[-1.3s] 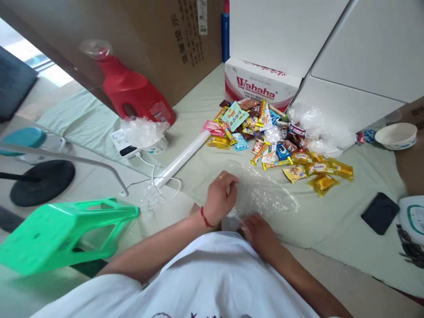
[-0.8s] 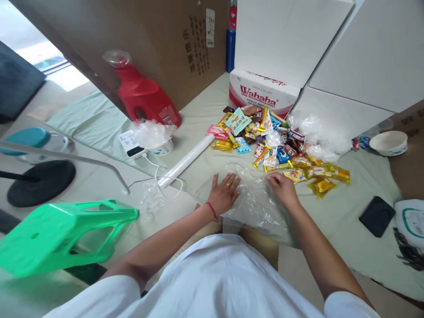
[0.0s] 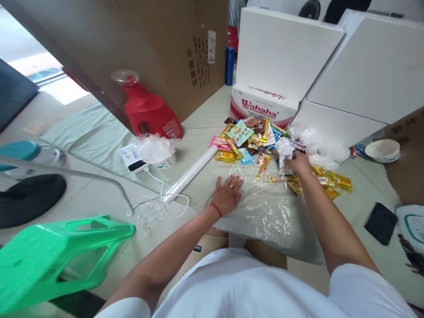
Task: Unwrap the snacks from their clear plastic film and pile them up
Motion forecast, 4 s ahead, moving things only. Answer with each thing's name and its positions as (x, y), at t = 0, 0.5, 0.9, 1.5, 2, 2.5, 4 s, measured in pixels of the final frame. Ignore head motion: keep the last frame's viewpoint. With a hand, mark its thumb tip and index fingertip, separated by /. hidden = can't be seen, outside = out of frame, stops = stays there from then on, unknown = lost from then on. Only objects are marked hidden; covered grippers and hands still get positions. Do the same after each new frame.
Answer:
white snack packet: (284, 161) (294, 164) (260, 198) (255, 194) (252, 199) (256, 201) (250, 202)
right hand: (286, 160)/(289, 159) (294, 167)/(295, 165) (263, 198)/(261, 196) (259, 202)/(258, 197) (255, 208)/(255, 196) (270, 135)/(274, 138) (255, 211)/(251, 197)

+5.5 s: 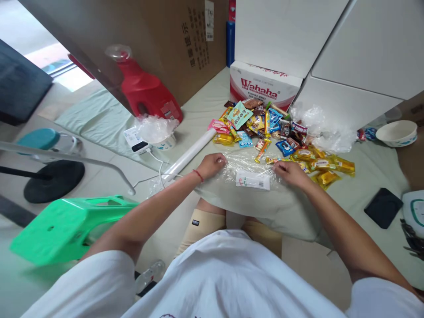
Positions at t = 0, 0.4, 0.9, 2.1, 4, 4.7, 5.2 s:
clear plastic film sheet: (250, 172) (252, 173) (244, 176) (259, 181) hidden (368, 136) (368, 136)
white snack packet: (253, 180) (253, 180) (249, 179) (260, 181) hidden (368, 136) (368, 136)
left hand: (226, 162)/(226, 163) (231, 171)/(239, 168) (243, 186)/(250, 182) (252, 177)/(243, 166) (225, 178)/(228, 176) (246, 175)/(243, 174) (244, 180)/(240, 175)
right hand: (274, 170)/(274, 174) (251, 158)/(251, 151) (254, 180)/(246, 180) (272, 183)/(277, 180) (348, 116)/(346, 111) (251, 172)/(256, 176) (256, 172)/(262, 178)

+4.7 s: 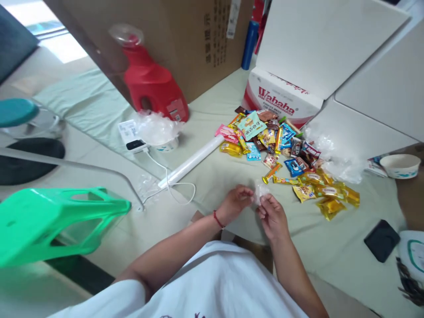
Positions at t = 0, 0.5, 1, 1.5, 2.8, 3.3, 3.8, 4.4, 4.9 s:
clear plastic film sheet: (261, 193) (260, 202) (263, 195) (260, 210) (257, 203) (272, 208) (261, 196) (280, 211) (250, 207)
left hand: (255, 198)/(250, 194) (254, 205)/(247, 196) (249, 193)/(244, 191) (253, 192)/(246, 192) (256, 192)/(249, 198) (240, 189)/(234, 192) (241, 194)/(235, 169) (267, 182)/(259, 194) (227, 178)/(232, 184)
right hand: (263, 197)/(265, 200) (269, 198)/(272, 203) (275, 202)/(274, 203) (268, 203)/(266, 204) (259, 208)/(260, 210) (305, 211)/(305, 214) (285, 218)/(285, 221) (305, 216)/(295, 207) (287, 218)/(283, 220)

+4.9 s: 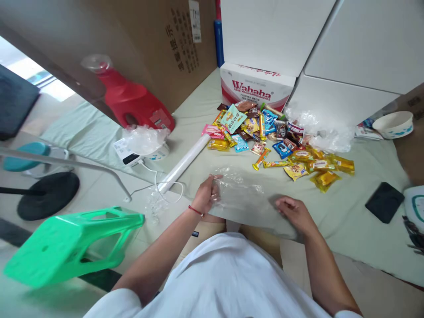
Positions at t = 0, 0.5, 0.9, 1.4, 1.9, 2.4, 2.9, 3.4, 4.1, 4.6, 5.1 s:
clear plastic film sheet: (242, 193) (240, 194) (233, 187) (245, 178) (245, 175) (245, 187) (262, 190) (252, 192) stops
maroon and white snack bar: (295, 130) (295, 130) (295, 130) (295, 130) (295, 130) (295, 130) (295, 130) (301, 136) (245, 182) (234, 183) (234, 183)
left hand: (215, 171)/(223, 176) (227, 193)/(230, 183) (202, 181)/(201, 171) (232, 205)/(236, 204) (246, 189)/(239, 191) (206, 185)/(205, 181) (242, 186)/(244, 173) (244, 189)/(243, 173) (234, 181)/(238, 170) stops
right hand: (279, 197)/(277, 200) (255, 177)/(255, 180) (262, 171)/(266, 174) (268, 167)/(272, 171) (272, 175)/(273, 179) (281, 181)/(284, 185) (298, 171)/(301, 177) (300, 142)/(306, 136) (256, 174)/(257, 162) (285, 187)/(278, 187) (314, 156)/(312, 143)

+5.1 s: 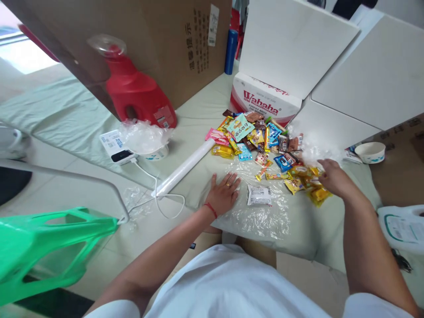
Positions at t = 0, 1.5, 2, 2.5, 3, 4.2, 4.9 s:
clear plastic film sheet: (257, 205) (257, 205) (257, 205) (257, 205) (258, 198) (245, 186) (252, 189)
maroon and white snack bar: (259, 195) (259, 195) hidden hidden hidden (252, 201) hidden
light blue snack packet: (244, 154) (264, 189) (259, 201) (259, 197) (260, 198) (254, 195) (260, 196)
left hand: (238, 191)/(242, 180) (232, 184)/(237, 173) (248, 208)/(256, 203) (248, 206)/(257, 202) (250, 203)/(257, 202) (229, 187)/(227, 192) (250, 200)/(256, 194)
right hand: (314, 173)/(312, 161) (270, 180)/(264, 180) (264, 192)/(260, 193) (263, 214)/(258, 212) (259, 231)/(255, 223) (258, 195)/(256, 197) (262, 185)/(260, 190)

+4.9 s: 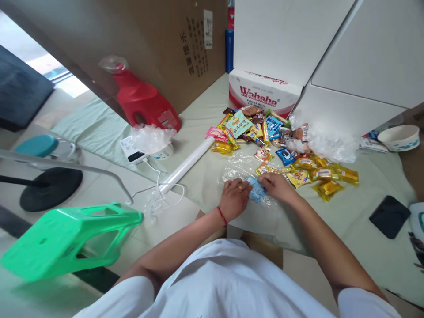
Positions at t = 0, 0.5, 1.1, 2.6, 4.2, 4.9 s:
clear plastic film sheet: (250, 184) (253, 184) (246, 186) (258, 184) (374, 144) (374, 144)
maroon and white snack bar: hidden hidden (246, 184) (250, 180) (374, 144) (374, 144)
left hand: (248, 194)/(254, 189) (250, 190)/(250, 193) (220, 175)/(227, 177) (253, 184)/(249, 176) (228, 185)/(231, 182) (243, 177)/(239, 170)
right hand: (260, 179)/(259, 185) (258, 162)/(257, 164) (252, 200)/(238, 189) (267, 191)/(267, 192) unknown

